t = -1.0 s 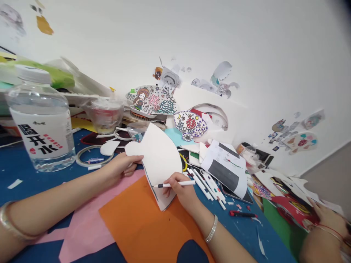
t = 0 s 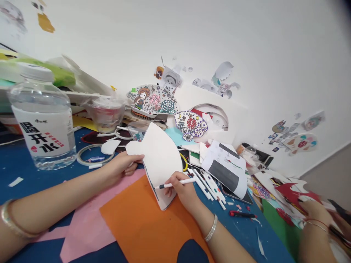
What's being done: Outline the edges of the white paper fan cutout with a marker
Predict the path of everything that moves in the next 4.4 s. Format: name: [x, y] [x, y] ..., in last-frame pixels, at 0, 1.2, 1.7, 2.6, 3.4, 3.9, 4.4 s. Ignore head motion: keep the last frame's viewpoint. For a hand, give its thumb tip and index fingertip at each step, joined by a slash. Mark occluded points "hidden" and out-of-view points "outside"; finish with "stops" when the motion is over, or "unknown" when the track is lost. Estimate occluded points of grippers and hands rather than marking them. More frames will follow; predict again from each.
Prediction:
white marker with dark tip: [175, 183] [177, 187] [177, 188] [178, 191] stops
left hand: [146, 156]/[139, 162] [143, 153]/[138, 158] [143, 153]/[137, 159] [143, 152]/[135, 157] [143, 153]/[133, 155] stops
right hand: [170, 176]/[167, 185] [171, 178]/[169, 190] [171, 179]/[169, 192] [171, 181]/[170, 194] stops

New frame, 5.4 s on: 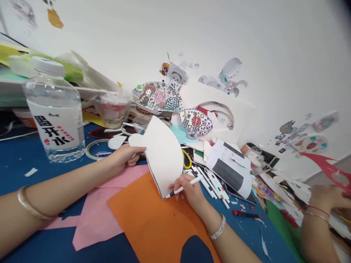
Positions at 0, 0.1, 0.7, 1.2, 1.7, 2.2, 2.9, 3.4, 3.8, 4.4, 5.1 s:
white paper fan cutout: [163, 153] [164, 153] [163, 153] [164, 153] [163, 153] [163, 152] [163, 136] [162, 123] [172, 136] [173, 135] [168, 147]
white marker with dark tip: [184, 188] [183, 188] [185, 186] [184, 188] [185, 188] [185, 187] [214, 167] [198, 169] [205, 168] [204, 169] [219, 164]
right hand: [178, 176]/[175, 191] [178, 176]/[175, 191] [179, 176]/[177, 190] [179, 176]/[176, 191] [178, 177]/[175, 191] [179, 178]/[176, 191] [211, 157]/[205, 157] [191, 160]/[183, 158] [193, 162]/[194, 155] [189, 165]/[192, 157] [207, 158]/[208, 156]

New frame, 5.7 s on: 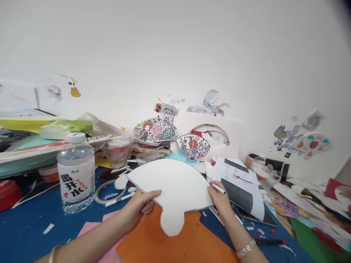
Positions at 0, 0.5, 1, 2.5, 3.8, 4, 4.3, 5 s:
white marker with dark tip: [218, 188] [190, 217] [188, 225] [186, 231] [187, 229] [187, 229] [187, 228] [185, 231]
left hand: [160, 190]/[144, 203] [165, 198]/[159, 201] [164, 199]/[159, 201] [164, 199]/[158, 201] [164, 199]/[155, 203] [164, 198]/[157, 201] stops
right hand: [208, 185]/[211, 183] [177, 210]/[173, 213] [175, 216]/[176, 229] [172, 221]/[173, 232] [174, 220]/[173, 229] [174, 220]/[174, 230] [174, 220]/[174, 230] [171, 224]/[172, 235]

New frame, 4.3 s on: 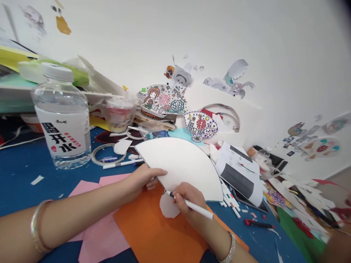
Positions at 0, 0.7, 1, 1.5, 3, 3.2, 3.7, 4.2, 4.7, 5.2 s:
right hand: [177, 194]/[176, 204] [174, 198]/[173, 207] [174, 198]/[172, 207] [173, 199]/[172, 210] [173, 201]/[173, 212] [172, 201]/[173, 212] [171, 201]/[174, 215] [173, 202]/[176, 216] [173, 202]/[177, 217] [175, 203]/[178, 217]

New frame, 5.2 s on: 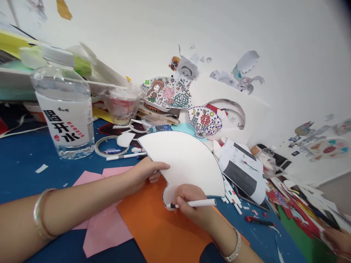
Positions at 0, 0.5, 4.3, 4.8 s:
white paper fan cutout: [182, 162] [182, 163] hidden [178, 141]
white marker with dark tip: [191, 204] [192, 204] [211, 167] [205, 169]
right hand: [178, 197]/[181, 211] [178, 198]/[182, 212] [205, 161]/[205, 164] [191, 168]/[203, 169]

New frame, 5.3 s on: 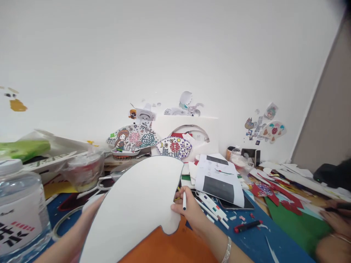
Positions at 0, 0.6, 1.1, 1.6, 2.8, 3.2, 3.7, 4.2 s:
white paper fan cutout: [137, 204] [132, 218] [124, 229] [121, 230] stops
white marker with dark tip: [184, 200] [188, 201] [183, 213] stops
left hand: [118, 185]/[126, 195] [126, 199]/[126, 195] [123, 204]/[126, 197] [126, 202]/[127, 198] [125, 203]/[127, 197] [122, 207]/[126, 196] stops
right hand: [172, 208]/[182, 197] [180, 193]/[175, 195] [168, 211]/[173, 219] [166, 215]/[171, 222] stops

